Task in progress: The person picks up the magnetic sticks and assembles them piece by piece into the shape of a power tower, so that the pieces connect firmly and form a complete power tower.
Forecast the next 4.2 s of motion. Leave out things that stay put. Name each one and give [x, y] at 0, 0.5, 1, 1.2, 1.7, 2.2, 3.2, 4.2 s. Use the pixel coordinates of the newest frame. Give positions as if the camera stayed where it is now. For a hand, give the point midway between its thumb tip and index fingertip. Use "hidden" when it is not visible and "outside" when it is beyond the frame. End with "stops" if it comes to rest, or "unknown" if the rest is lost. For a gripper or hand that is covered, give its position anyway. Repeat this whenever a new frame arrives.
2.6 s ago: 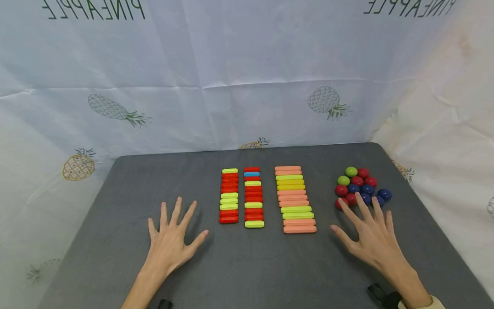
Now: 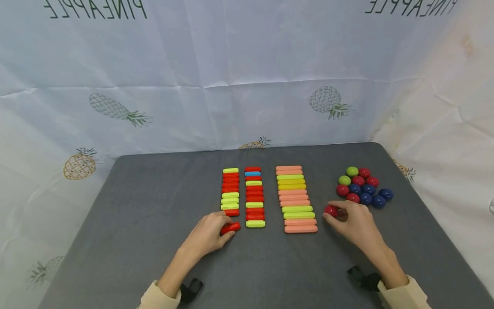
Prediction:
short red magnetic stick: [231, 227] [242, 236] [252, 243] [252, 245] [249, 250] [245, 266] [250, 248] [253, 247]
red magnetic ball: [331, 211] [293, 223] [271, 234] [269, 236] [262, 244] [250, 245] [234, 254] [236, 253]
red magnetic ball: [353, 198] [353, 198] [353, 198] [353, 198] [353, 198] [353, 198] [351, 203] [302, 229]
left hand: [233, 233] [245, 242] [257, 250] [256, 251] [264, 249] [255, 251] [244, 260] [249, 257]
right hand: [328, 213] [291, 226] [268, 237] [265, 238] [258, 240] [308, 209] [349, 206] [298, 231]

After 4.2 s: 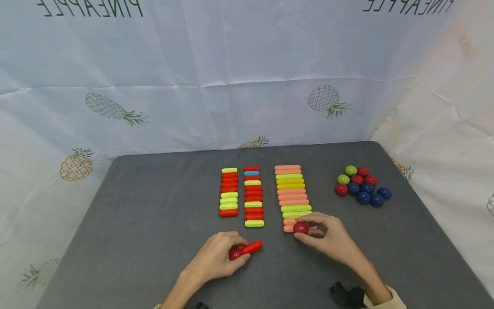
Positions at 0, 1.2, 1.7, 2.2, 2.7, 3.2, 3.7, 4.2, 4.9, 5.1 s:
short red magnetic stick: [252, 247] [242, 257] [234, 262] [232, 257] [234, 255] [234, 254] [235, 256] stops
red magnetic ball: [235, 253] [228, 280] [237, 280] [242, 273] [248, 266] [248, 265] [250, 265] [248, 268] [252, 265] [252, 265]
red magnetic ball: [301, 228] [252, 247] [230, 240] [221, 240] [219, 243] [219, 243] [219, 246] [218, 249] stops
short red magnetic stick: [228, 213] [228, 213] [228, 213] [225, 214] [228, 220] [233, 233] [231, 237] stops
left hand: [248, 257] [255, 251] [234, 244] [226, 246] [225, 249] [224, 249] [227, 251] [233, 250] stops
right hand: [297, 231] [249, 249] [237, 225] [228, 218] [228, 223] [234, 235] [232, 241] [231, 242] [325, 179] [335, 185]

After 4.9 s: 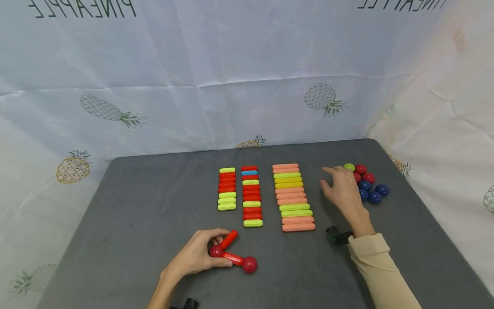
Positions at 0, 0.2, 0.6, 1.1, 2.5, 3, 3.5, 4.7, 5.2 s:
red magnetic ball: [216, 251] [216, 251] [216, 251] [216, 252] [217, 264] [214, 266] stops
red magnetic ball: [338, 186] [338, 185] [336, 190] [327, 192] [238, 230] [232, 230] stops
short yellow-green magnetic stick: [227, 207] [227, 207] [227, 207] [227, 207] [227, 207] [227, 207] [224, 209] [240, 234] [238, 242]
right hand: [323, 177] [333, 183] [335, 191] [323, 194] [232, 232] [226, 210] [224, 215] [238, 239] [236, 247]

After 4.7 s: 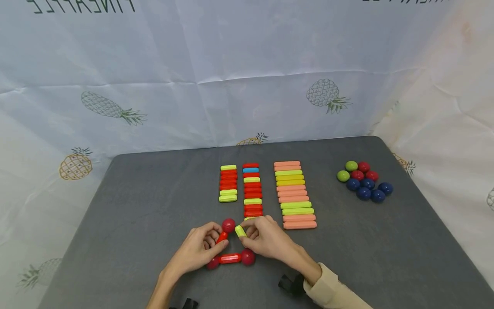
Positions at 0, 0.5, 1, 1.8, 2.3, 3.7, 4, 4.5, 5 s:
short red magnetic stick: [230, 258] [232, 260] [231, 262] [220, 249] [219, 249] [219, 249] [219, 251] [221, 252] [228, 241]
red magnetic ball: [248, 257] [250, 262] [249, 264] [238, 249] [237, 249] [237, 247] [237, 247] [236, 240] [233, 224]
red magnetic ball: [212, 263] [214, 264] [213, 266] [203, 253] [202, 253] [203, 253] [202, 256] [206, 264] [221, 260]
short red magnetic stick: [222, 238] [224, 239] [224, 240] [215, 229] [214, 229] [215, 229] [212, 232] [207, 245] [211, 245]
red magnetic ball: [228, 226] [231, 227] [231, 229] [222, 219] [220, 218] [221, 220] [218, 220] [209, 225] [202, 228]
short yellow-green magnetic stick: [241, 233] [239, 240] [239, 244] [229, 233] [228, 233] [228, 232] [226, 233] [221, 233] [217, 228]
short yellow-green magnetic stick: [228, 198] [228, 198] [228, 198] [224, 199] [224, 201] [216, 212] [212, 215] [202, 221] [196, 228]
short yellow-green magnetic stick: [228, 192] [228, 192] [228, 192] [228, 192] [228, 192] [228, 192] [225, 198] [223, 204] [226, 205]
left hand: [225, 244] [227, 245] [227, 246] [217, 232] [216, 228] [215, 227] [213, 226] [208, 232] [205, 233]
right hand: [238, 237] [237, 245] [235, 244] [226, 205] [223, 203] [225, 197] [223, 201] [216, 208] [221, 209]

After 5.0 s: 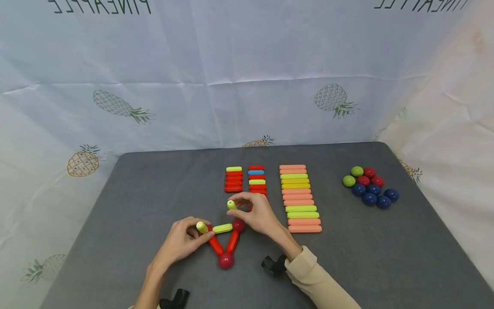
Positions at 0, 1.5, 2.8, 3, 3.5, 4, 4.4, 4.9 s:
short red magnetic stick: [233, 242] [229, 225] [226, 223] stops
red magnetic ball: [239, 225] [224, 212] stops
red magnetic ball: [226, 261] [235, 242] [236, 237] stops
red magnetic ball: [208, 228] [203, 238] stops
short yellow-green magnetic stick: [222, 228] [213, 225] stops
short yellow-green magnetic stick: [202, 227] [197, 235] stops
short yellow-green magnetic stick: [232, 206] [219, 205] [216, 204] stops
short red magnetic stick: [234, 190] [234, 190] [228, 202] [228, 216] [234, 230] stops
left hand: [210, 234] [206, 244] stops
right hand: [227, 210] [230, 195] [222, 207] [224, 219] [230, 237] [237, 232] [286, 201] [362, 191]

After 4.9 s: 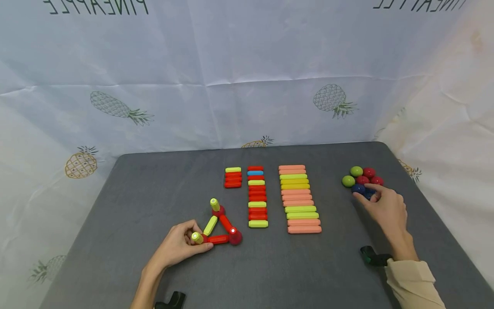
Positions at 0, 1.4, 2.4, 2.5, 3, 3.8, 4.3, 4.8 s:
dark blue magnetic ball: hidden [357, 208] [265, 199] [251, 200] [219, 199] stops
right hand: [362, 192] [357, 210] [262, 202] [247, 204] [213, 202] [221, 197] [303, 176] [378, 188]

